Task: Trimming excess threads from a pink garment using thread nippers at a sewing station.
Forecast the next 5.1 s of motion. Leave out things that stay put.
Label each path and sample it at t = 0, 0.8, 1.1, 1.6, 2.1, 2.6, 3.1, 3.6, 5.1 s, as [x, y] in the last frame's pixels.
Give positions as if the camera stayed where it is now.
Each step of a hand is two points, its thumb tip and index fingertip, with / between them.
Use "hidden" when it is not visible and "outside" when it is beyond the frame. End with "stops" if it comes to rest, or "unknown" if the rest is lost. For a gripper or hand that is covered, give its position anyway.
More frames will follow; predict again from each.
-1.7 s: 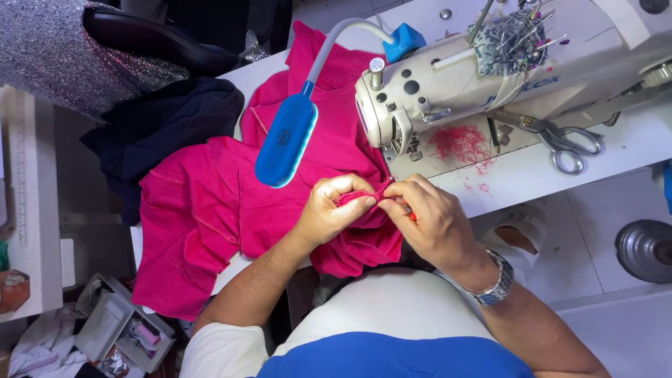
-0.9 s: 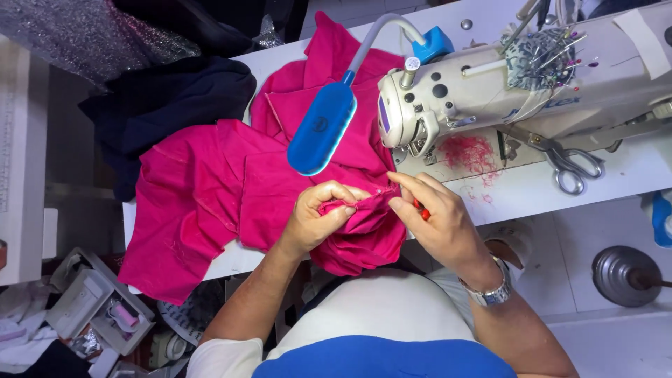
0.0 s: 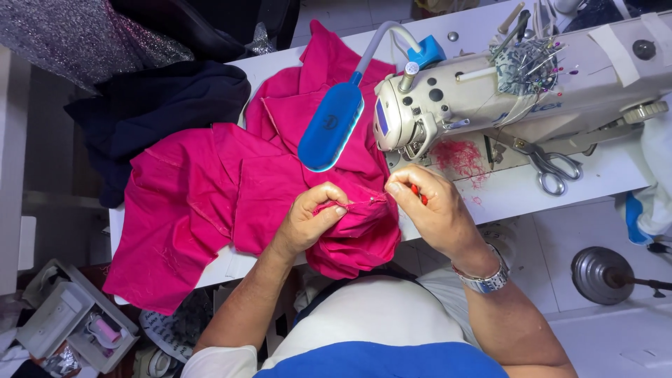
pink garment: [257, 184] [260, 181] [262, 184] [267, 181] [260, 187] [262, 185] [269, 173] [282, 178] [291, 174]
red thread nippers: [416, 191] [445, 197] [420, 198] [434, 213] [444, 219] [465, 195] [434, 201] [434, 196] [450, 196]
left hand: [346, 206]/[350, 204] [348, 206]/[352, 204] [355, 211]/[359, 211] [376, 224]/[383, 227] [393, 241]/[407, 239] [392, 240]/[406, 238] [380, 208]/[382, 201] [386, 195]/[384, 195] [405, 198]/[403, 196]
right hand: [389, 183]/[385, 188] [420, 191]/[413, 183] [391, 193]/[386, 197] [409, 204]/[402, 215] [418, 217]/[416, 213] [444, 188]/[441, 192] [411, 204]/[401, 186] [407, 191]/[402, 195] [422, 188]/[414, 193]

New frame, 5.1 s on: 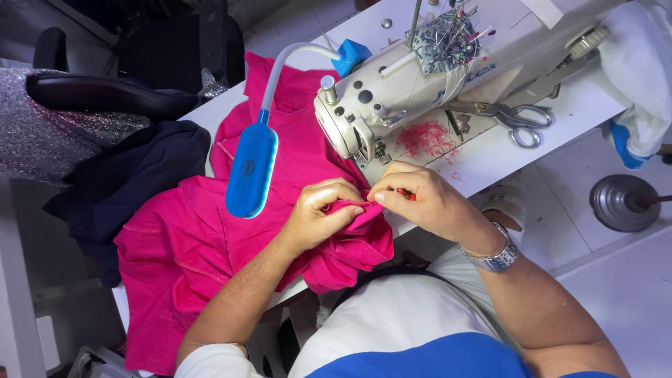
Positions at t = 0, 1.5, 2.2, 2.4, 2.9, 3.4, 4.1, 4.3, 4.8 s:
pink garment: [242, 218] [226, 218] [234, 215] stops
red thread nippers: [406, 194] [431, 178] [435, 183] [395, 218] [388, 212] [401, 193] [368, 204] [363, 205] [361, 204]
left hand: [365, 207]/[362, 206] [356, 203]/[357, 208] [354, 199]/[356, 200] [352, 196]/[357, 196] [352, 195]/[361, 196] [343, 196]/[348, 192] stops
right hand: [376, 194]/[371, 199] [405, 165]/[407, 166] [409, 169]/[412, 175] [370, 197]/[370, 198] [374, 190]/[374, 194] [391, 197]/[390, 178] [359, 214]/[358, 199] stops

